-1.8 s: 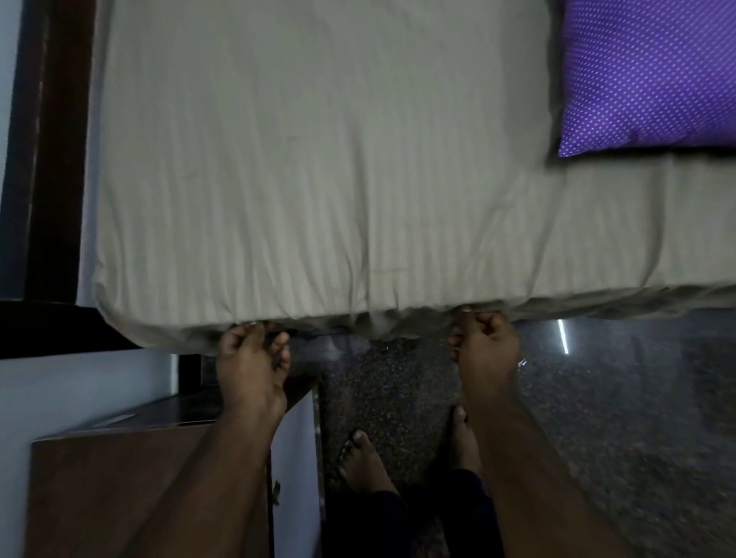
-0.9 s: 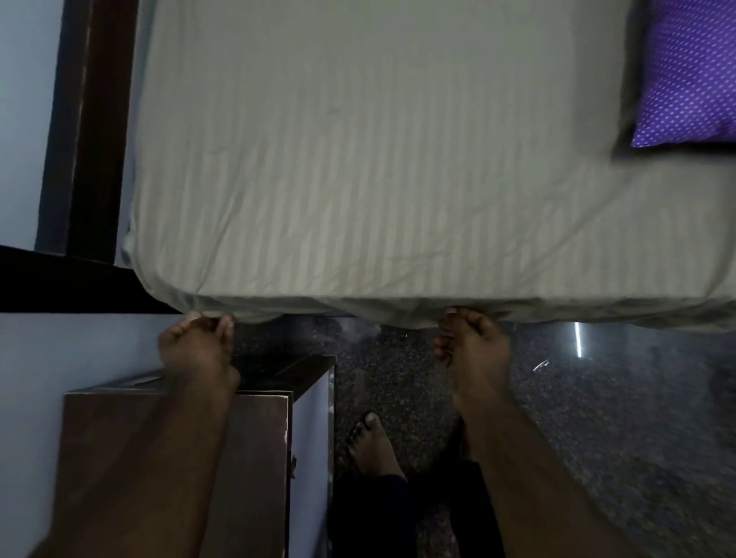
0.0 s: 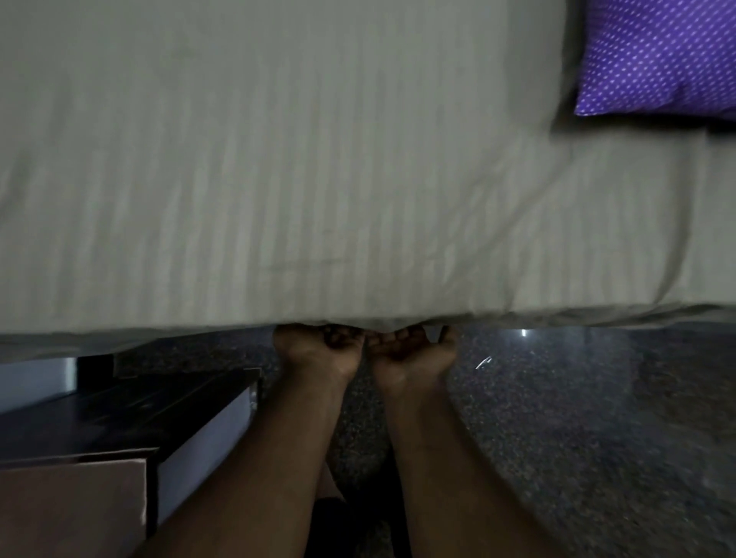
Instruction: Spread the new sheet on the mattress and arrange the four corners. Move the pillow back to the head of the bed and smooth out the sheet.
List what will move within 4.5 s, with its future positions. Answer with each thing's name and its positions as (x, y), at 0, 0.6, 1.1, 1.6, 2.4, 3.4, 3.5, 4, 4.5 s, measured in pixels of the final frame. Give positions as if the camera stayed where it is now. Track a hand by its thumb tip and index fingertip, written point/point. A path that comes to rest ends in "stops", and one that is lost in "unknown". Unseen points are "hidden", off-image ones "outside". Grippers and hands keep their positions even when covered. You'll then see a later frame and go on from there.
beige striped bed sheet: (357, 173) (336, 101) (336, 101) (336, 101) (336, 101) (336, 101) (336, 101) outside outside
purple dotted pillow: (665, 55) (665, 55) (665, 55) outside outside hidden hidden hidden hidden
left hand: (305, 300)/(325, 277) (404, 351)/(414, 346) outside outside outside (512, 84)/(435, 54) (386, 130)/(311, 111) outside outside
right hand: (445, 313)/(408, 296) (507, 335)/(492, 322) outside outside outside (692, 100)/(671, 59) (568, 124)/(550, 79) outside outside

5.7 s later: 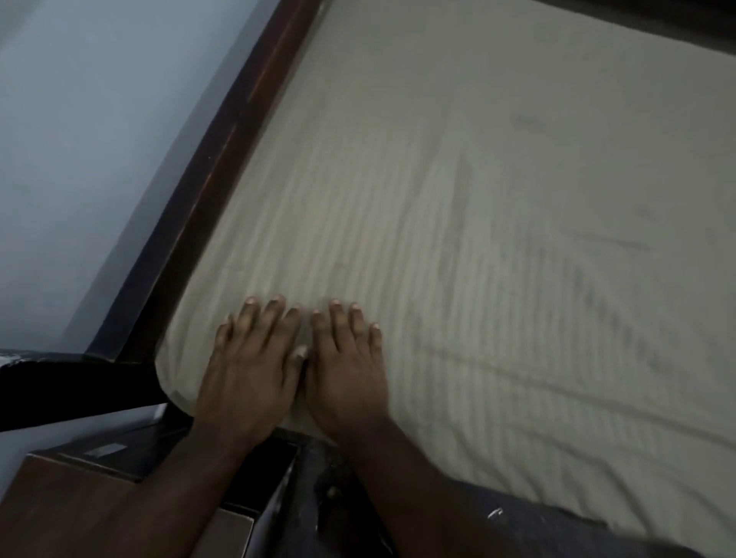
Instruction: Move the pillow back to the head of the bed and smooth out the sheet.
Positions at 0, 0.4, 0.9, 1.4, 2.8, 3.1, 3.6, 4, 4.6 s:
beige striped bed sheet: (483, 253) (496, 266) (514, 283) (562, 300) (509, 151) (490, 140) (478, 153) (457, 146) (459, 127)
left hand: (290, 349)/(283, 314) (266, 367)/(250, 327) (332, 365)/(318, 321) (442, 358)/(425, 312) (378, 166)/(370, 137) (383, 144)/(373, 118) (388, 137)/(382, 114) (404, 98)/(398, 70) (402, 71)/(387, 39)
right hand: (309, 352)/(319, 315) (478, 392)/(514, 372) (625, 450)/(657, 440) (694, 438)/(728, 434) (452, 194)/(467, 171) (483, 171)/(502, 153) (522, 156)/(542, 140) (483, 119)/(497, 100) (477, 91)/(495, 69)

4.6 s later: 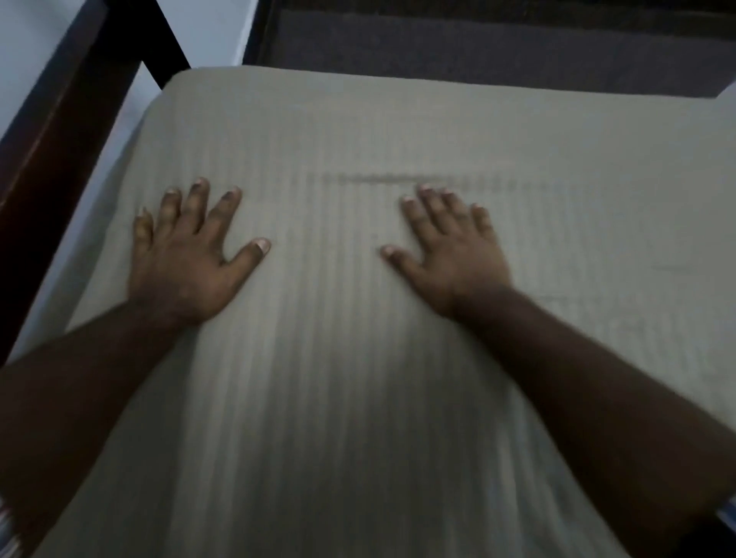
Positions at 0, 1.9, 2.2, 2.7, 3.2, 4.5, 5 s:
beige striped bed sheet: (379, 299) (547, 290) (583, 379) (678, 505) outside outside outside
left hand: (263, 241)/(230, 190) (409, 327)/(397, 278) (396, 370)/(370, 313) (526, 522)/(490, 442) outside outside outside
right hand: (392, 246)/(412, 196) (464, 351)/(476, 302) outside outside outside outside outside

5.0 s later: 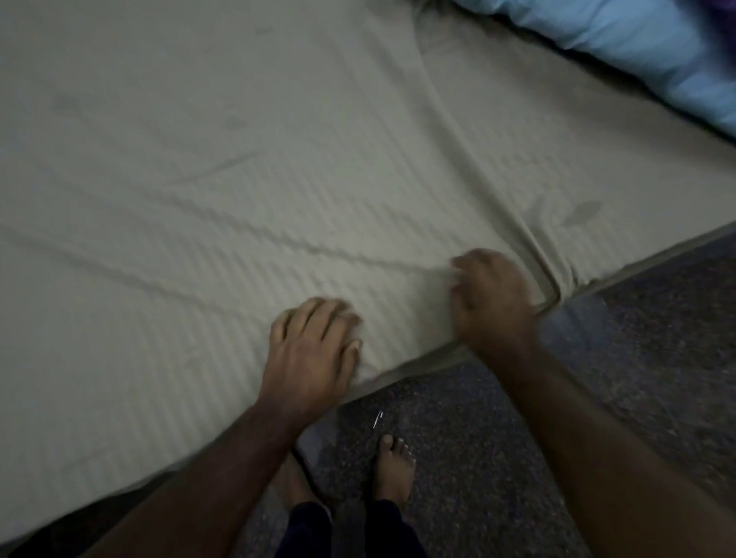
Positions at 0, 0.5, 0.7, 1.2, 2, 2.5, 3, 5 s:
beige striped bed sheet: (311, 207) (296, 202) (318, 197) (383, 173) (408, 207) (395, 176) (420, 159) (163, 204)
left hand: (355, 342)/(351, 319) (311, 327)/(289, 286) (370, 326)/(356, 283) (467, 308)/(457, 273) (473, 327)/(464, 299) (429, 296)/(420, 266) (462, 264)/(442, 233) (201, 350)/(176, 325)
right hand: (463, 283)/(461, 262) (485, 239)/(509, 213) (407, 275)/(410, 247) (601, 289)/(599, 295) (483, 337)/(487, 335) (541, 296)/(546, 276) (597, 207)/(600, 190) (291, 271)/(306, 234)

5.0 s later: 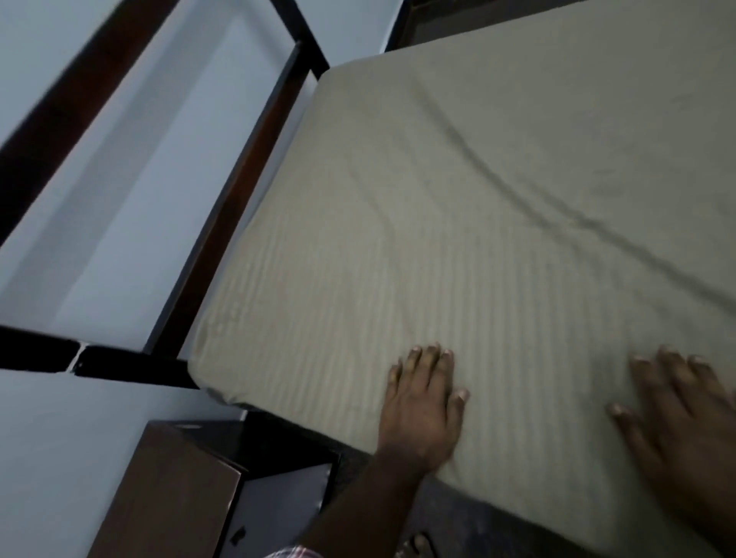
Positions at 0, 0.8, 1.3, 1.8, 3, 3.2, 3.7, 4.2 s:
beige striped bed sheet: (495, 253) (315, 234) (284, 238) (284, 231) (301, 226) (313, 219) (294, 226) (272, 256)
left hand: (456, 389)/(444, 352) (204, 347)/(204, 351) (206, 333)/(212, 317) (225, 342)/(222, 333) (222, 320)/(217, 324) (226, 321)/(232, 325) (219, 331)/(211, 317) (205, 383)/(206, 379)
right hand: (590, 377)/(621, 342) (237, 302)/(261, 294) (249, 307)/(243, 312) (228, 276)/(223, 272) (218, 257)/(197, 274) (224, 258)/(204, 281) (211, 305)/(230, 301) (200, 338)/(208, 330)

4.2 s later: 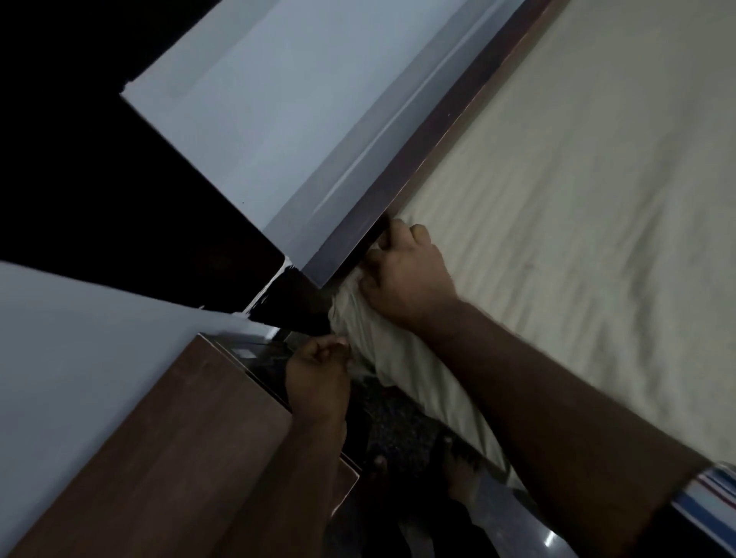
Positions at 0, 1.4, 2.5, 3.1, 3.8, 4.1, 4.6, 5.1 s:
beige striped bed sheet: (587, 230) (647, 222) (587, 149) (562, 156) (697, 213) (723, 289) outside outside
left hand: (344, 341)/(350, 339) (410, 334)/(405, 345) (512, 126)/(483, 106) (484, 131)/(453, 130) (507, 195)/(486, 158) (547, 266)/(541, 230) (441, 284)/(420, 268) (515, 405)/(511, 351)
right hand: (366, 277)/(367, 263) (467, 215)/(472, 211) (561, 48)/(557, 66) (540, 42)/(531, 46) (641, 238)/(674, 224) (631, 308)/(661, 293) outside outside

